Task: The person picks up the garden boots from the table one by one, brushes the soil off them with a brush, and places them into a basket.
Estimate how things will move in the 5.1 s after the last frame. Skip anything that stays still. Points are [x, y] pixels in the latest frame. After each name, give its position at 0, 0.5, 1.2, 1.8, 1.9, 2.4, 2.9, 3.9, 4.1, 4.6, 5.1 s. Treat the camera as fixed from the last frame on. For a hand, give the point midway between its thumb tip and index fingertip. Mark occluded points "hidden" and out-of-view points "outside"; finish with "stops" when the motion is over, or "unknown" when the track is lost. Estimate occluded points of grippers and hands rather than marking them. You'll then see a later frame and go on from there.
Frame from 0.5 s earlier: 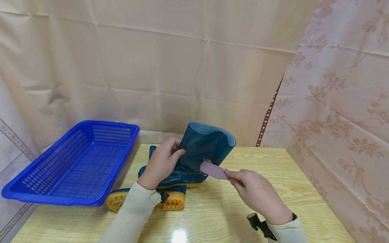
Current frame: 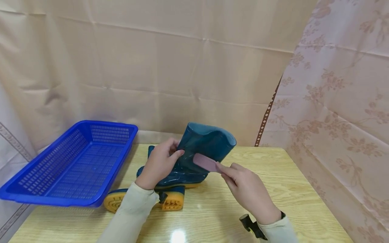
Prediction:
right hand: [218, 172] [224, 173] [225, 169] [219, 166] [219, 166] [226, 171] [227, 171] [226, 172] [226, 173] [221, 167] [224, 175]

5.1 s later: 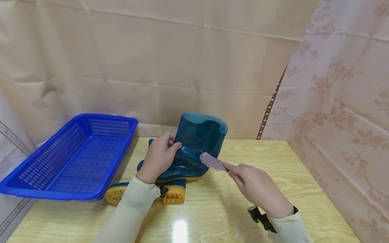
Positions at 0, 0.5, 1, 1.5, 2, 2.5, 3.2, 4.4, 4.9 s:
pink cleaning brush: [218, 165] [217, 160] [212, 154] [219, 158] [214, 154] [217, 149] [224, 158] [224, 165] [220, 156]
right hand: [226, 169] [227, 165] [220, 159] [226, 162] [221, 159] [226, 156] [230, 161] [232, 166] [228, 160]

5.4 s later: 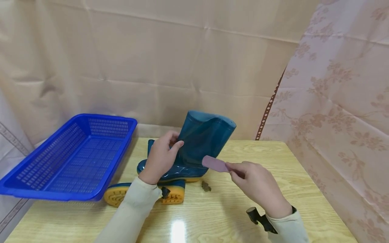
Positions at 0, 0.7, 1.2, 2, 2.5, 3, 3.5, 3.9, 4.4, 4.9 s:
teal rubber boot with yellow sole: [194, 150] [194, 150] [195, 150] [204, 140] [208, 142] [203, 142] [201, 140] [205, 132] [208, 137] [197, 148]
pink cleaning brush: [220, 166] [248, 141] [249, 143] [238, 154] [236, 158] [229, 156] [230, 157] [236, 150] [225, 151] [216, 160]
left hand: [184, 140] [182, 139] [181, 138] [189, 126] [201, 124] [196, 137] [218, 155] [216, 137] [198, 123] [183, 134]
right hand: [228, 168] [251, 156] [251, 160] [243, 165] [241, 166] [235, 166] [235, 165] [242, 163] [232, 162] [225, 169]

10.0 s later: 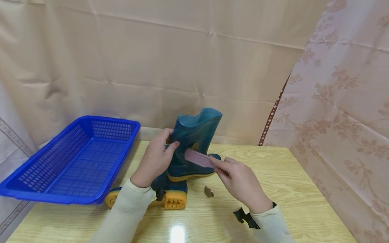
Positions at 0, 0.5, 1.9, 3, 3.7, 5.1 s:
pink cleaning brush: [203, 161] [197, 168] [201, 160] [207, 157] [209, 155] [212, 157]

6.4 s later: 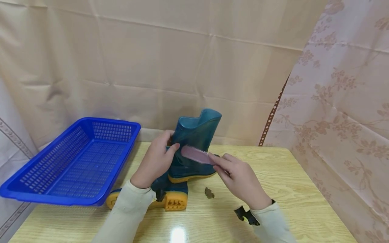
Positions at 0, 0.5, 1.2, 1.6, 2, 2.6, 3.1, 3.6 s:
pink cleaning brush: [201, 157] [201, 157] [205, 158] [201, 154] [204, 157] [207, 159] [208, 159] [209, 166]

